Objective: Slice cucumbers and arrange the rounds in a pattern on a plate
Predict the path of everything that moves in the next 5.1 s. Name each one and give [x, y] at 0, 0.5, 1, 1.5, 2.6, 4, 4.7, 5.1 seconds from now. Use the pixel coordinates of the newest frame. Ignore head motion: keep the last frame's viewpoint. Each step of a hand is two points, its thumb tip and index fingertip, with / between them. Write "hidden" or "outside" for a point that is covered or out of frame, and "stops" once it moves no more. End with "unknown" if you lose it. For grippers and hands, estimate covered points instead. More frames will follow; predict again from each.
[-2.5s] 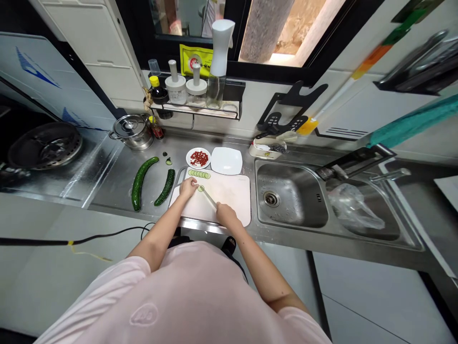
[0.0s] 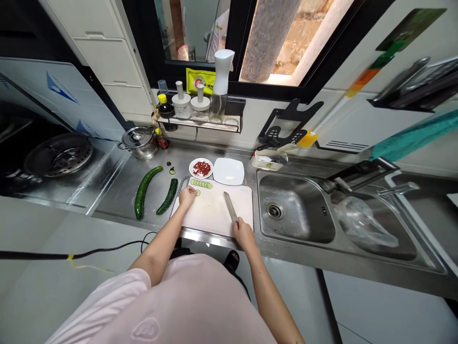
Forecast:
kitchen knife with black handle: [231, 208] [231, 208] [230, 207] [231, 208] [231, 208] [225, 210] [219, 213] [214, 214]
round cucumber slice: [210, 185] [210, 185] [210, 185] [210, 185] [212, 190] [209, 197] [205, 199] [205, 199]
left hand: [196, 192]/[195, 192] [190, 189]/[190, 189] [189, 189]/[190, 190] [198, 187]/[197, 185] [210, 189]/[210, 187] [208, 197]/[208, 196] [202, 194]/[205, 191] [203, 195]/[204, 193]
right hand: [236, 223]/[236, 224] [236, 222]/[236, 224] [236, 222]/[236, 224] [236, 222]/[236, 223] [236, 222]/[235, 222] [232, 224]/[233, 224] [226, 225]/[225, 226] [219, 227]/[219, 227]

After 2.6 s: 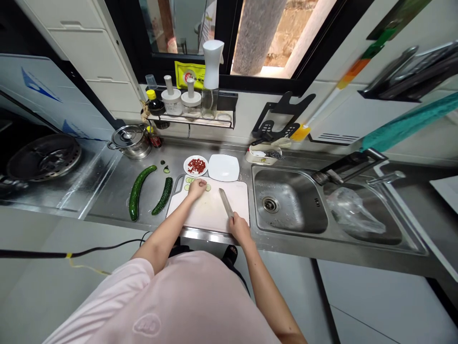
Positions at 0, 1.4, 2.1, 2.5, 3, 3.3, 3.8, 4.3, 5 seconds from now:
kitchen knife with black handle: [227, 204] [222, 207] [215, 210] [210, 211] [209, 210] [209, 210] [208, 208] [208, 208] [211, 213]
round cucumber slice: [208, 187] [205, 194] [201, 196] stops
left hand: [205, 186]/[206, 184] [203, 195]/[204, 193] [198, 191]/[200, 189] stops
right hand: [232, 218]/[232, 218] [228, 220]/[229, 220] [222, 222]/[222, 222] [216, 224]/[216, 224] [215, 224]/[214, 224] [215, 223]/[214, 223] [215, 222]/[213, 221] [215, 221]/[213, 221] [218, 229]/[217, 228]

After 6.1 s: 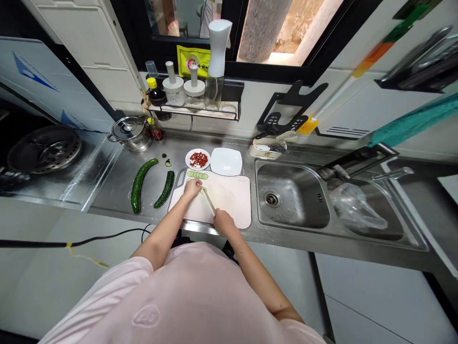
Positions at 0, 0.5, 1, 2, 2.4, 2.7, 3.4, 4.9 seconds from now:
kitchen knife with black handle: [211, 203] [210, 202] [212, 207] [211, 203] [213, 208] [215, 209] [231, 200] [231, 200]
left hand: [201, 187]/[202, 184] [201, 187]/[202, 184] [200, 187]/[202, 184] [201, 187]/[202, 184] [201, 187]/[202, 184] [200, 186]/[202, 184] [202, 190]/[203, 189] [190, 181]/[191, 179]
right hand: [217, 217]/[216, 216] [216, 216]/[215, 215] [220, 222]/[218, 222] [218, 217]/[216, 217] [220, 222]/[219, 222] [221, 220]/[221, 222] [235, 217]/[236, 216] [234, 215]/[237, 218]

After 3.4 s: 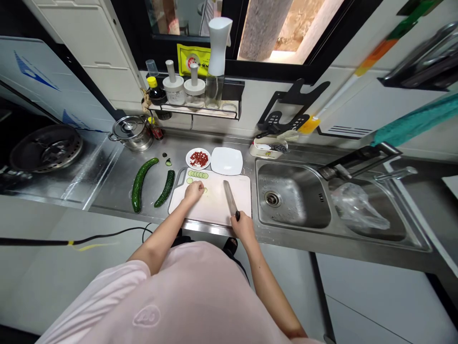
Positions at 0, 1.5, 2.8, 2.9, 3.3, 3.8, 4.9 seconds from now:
kitchen knife with black handle: [231, 200] [232, 200] [230, 199] [230, 199] [220, 205] [217, 207] [216, 207]
round cucumber slice: [205, 176] [205, 176] [207, 185] [206, 187] stops
left hand: [203, 190]/[203, 189] [190, 181]/[191, 179] [206, 186]/[205, 183] [205, 189]/[204, 186] stops
right hand: [235, 216]/[236, 216] [234, 215]/[237, 217] [234, 215]/[237, 217] [234, 215]/[237, 217] [225, 219]/[229, 220] stops

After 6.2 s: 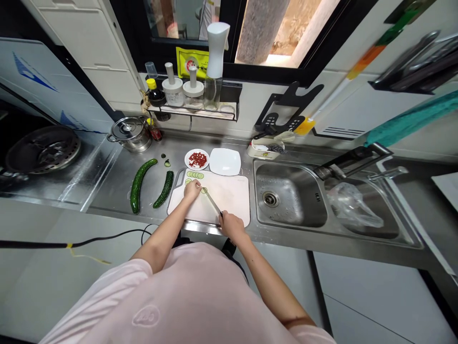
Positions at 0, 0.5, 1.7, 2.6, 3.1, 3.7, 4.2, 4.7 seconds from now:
right hand: [221, 216]/[223, 218] [221, 217]/[223, 217] [221, 218]/[224, 218] [221, 217]/[223, 218] [223, 221]/[226, 223] [225, 224]/[228, 226] [225, 223]/[228, 224] [220, 216]/[223, 218]

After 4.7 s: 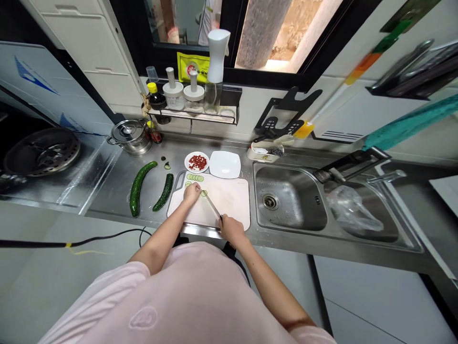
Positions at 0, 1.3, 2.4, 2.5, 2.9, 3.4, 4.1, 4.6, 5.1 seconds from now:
kitchen knife with black handle: [214, 207] [220, 218] [227, 205] stops
round cucumber slice: [204, 193] [204, 192] [196, 191] [192, 190] [189, 187] [189, 187] hidden hidden [189, 184]
round cucumber slice: [201, 178] [201, 178] [201, 178] [201, 178] [201, 178] [201, 178] [201, 179] [201, 179] [206, 189]
left hand: [201, 191]/[200, 189] [202, 194]/[203, 189] [195, 191]/[194, 190] [190, 190]/[190, 188] [185, 189]/[186, 186] [185, 190]/[186, 188] [200, 182]/[201, 176] [200, 181]/[201, 177] [204, 190]/[203, 186]
right hand: [220, 220]/[223, 221] [227, 232]/[230, 234] [231, 221]/[234, 224] stops

